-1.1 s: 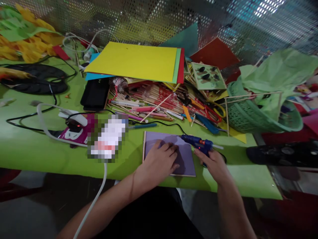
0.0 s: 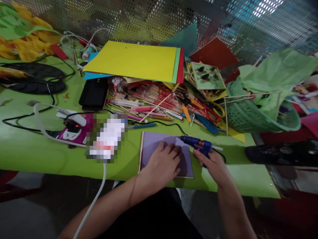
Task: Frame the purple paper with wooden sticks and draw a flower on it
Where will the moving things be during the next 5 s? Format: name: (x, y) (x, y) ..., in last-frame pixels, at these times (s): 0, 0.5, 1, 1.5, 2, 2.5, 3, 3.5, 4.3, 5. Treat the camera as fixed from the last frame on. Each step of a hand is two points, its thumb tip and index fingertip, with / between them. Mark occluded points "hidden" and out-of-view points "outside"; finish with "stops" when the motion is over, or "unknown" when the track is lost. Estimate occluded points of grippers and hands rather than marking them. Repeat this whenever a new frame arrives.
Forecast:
blue hot glue gun: (199, 145) (201, 145) (207, 146) (203, 146) (203, 146) (208, 147) (206, 148) (206, 147) (209, 147) (206, 147)
right hand: (195, 151)/(202, 163) (196, 151)/(203, 163) (203, 153)/(206, 165) (198, 152)/(204, 164) (200, 152)/(205, 164) (203, 153)/(209, 165) (202, 152)/(206, 164) (201, 152)/(205, 164) (204, 153)/(208, 166) (201, 153)/(206, 164)

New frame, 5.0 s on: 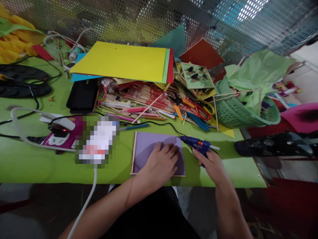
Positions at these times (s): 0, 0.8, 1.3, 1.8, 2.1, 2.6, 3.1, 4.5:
blue hot glue gun: (198, 145) (201, 145) (209, 145) (235, 143) (227, 145) (221, 145) stops
thin wooden stick: (148, 108) (148, 108) (148, 108) (148, 108) (155, 104) (177, 111) (170, 130) (157, 135)
left hand: (177, 166)/(180, 153) (178, 167)/(180, 153) (177, 167)/(180, 154) (154, 125)/(157, 120) (144, 115)/(142, 113) (153, 118)/(152, 119) (158, 131)/(158, 133) (144, 151)/(146, 146)
right hand: (193, 150)/(198, 161) (196, 151)/(199, 161) (203, 151)/(202, 160) (232, 143)/(227, 146) (224, 146)/(222, 148) (241, 145)/(238, 141) (172, 130)/(168, 131) (164, 136)/(161, 137)

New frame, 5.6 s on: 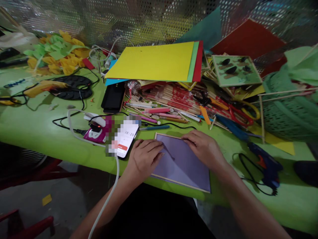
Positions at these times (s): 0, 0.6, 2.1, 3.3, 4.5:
purple paper with stick edging: (180, 161) (180, 161) (181, 160) (181, 165) (175, 165)
thin wooden stick: (180, 138) (179, 139) (188, 139) (181, 141) (178, 140)
left hand: (162, 152)/(165, 147) (161, 151)/(165, 147) (168, 145)/(172, 136) (154, 149)/(158, 144) (155, 153)/(158, 149)
right hand: (186, 139)/(181, 139) (187, 140)/(180, 140) (209, 150)/(200, 144) (191, 147)/(183, 140) (163, 143)/(158, 135)

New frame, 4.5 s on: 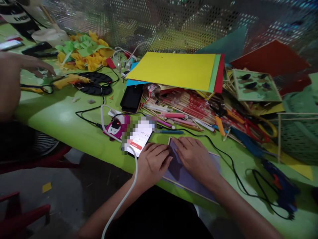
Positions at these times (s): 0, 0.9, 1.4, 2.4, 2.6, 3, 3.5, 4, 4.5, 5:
purple paper with stick edging: (190, 171) (196, 171) (196, 169) (200, 172) (198, 171) (197, 169) (199, 171) (196, 171) stops
left hand: (170, 156)/(173, 152) (170, 155)/(175, 148) (181, 152)/(187, 144) (174, 146)/(178, 140) (175, 148)/(179, 141) (174, 147)/(179, 140) (174, 147)/(177, 139) (173, 147)/(176, 139) (173, 147)/(176, 137) (171, 146)/(174, 138)
right hand: (177, 147)/(172, 139) (204, 147)/(197, 137) (228, 164)/(220, 153) (232, 166)/(227, 156) (239, 167)/(235, 157) (238, 166)/(234, 159) (231, 167)/(227, 157) (216, 167)/(211, 154) (216, 167)/(213, 153) (209, 189)/(207, 174)

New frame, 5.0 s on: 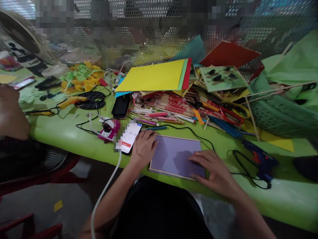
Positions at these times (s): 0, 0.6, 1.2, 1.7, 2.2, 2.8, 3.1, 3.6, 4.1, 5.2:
purple paper with stick edging: (176, 157) (178, 161) (182, 163) (182, 161) stops
thin wooden stick: (178, 138) (163, 147) (163, 160) stops
thin wooden stick: hidden hidden hidden hidden hidden (179, 118) (180, 119) (183, 120) (177, 120) (184, 135)
left hand: (156, 140)/(158, 133) (151, 165)/(153, 164) (165, 154)/(168, 141) (166, 152)/(170, 139) (180, 129)/(181, 129) (171, 122)/(171, 124) (168, 121)/(169, 122) (167, 116)/(169, 116) (172, 116)/(173, 118) (180, 135)/(183, 139)
right hand: (192, 172)/(189, 160) (205, 160)/(197, 154) (203, 159)/(198, 150) (204, 156)/(200, 146) (211, 141)/(206, 137) (189, 118)/(189, 118) (193, 117)/(193, 119) (206, 128)/(207, 130) (196, 132)/(194, 133) (191, 136)/(187, 135)

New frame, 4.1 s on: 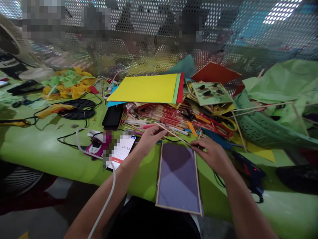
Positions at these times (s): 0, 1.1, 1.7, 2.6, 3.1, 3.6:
thin wooden stick: (173, 133) (180, 150) (179, 147) (180, 146) (180, 146) (183, 145)
left hand: (169, 131)/(169, 131) (177, 150)/(180, 153) (159, 139)/(161, 141) (163, 141)/(164, 144) (163, 141)/(164, 144) (169, 138)/(170, 138)
right hand: (192, 146)/(190, 147) (188, 151)/(183, 150) (199, 150)/(198, 151) (197, 150)/(195, 150) (197, 149)/(196, 150) (200, 149)/(200, 150)

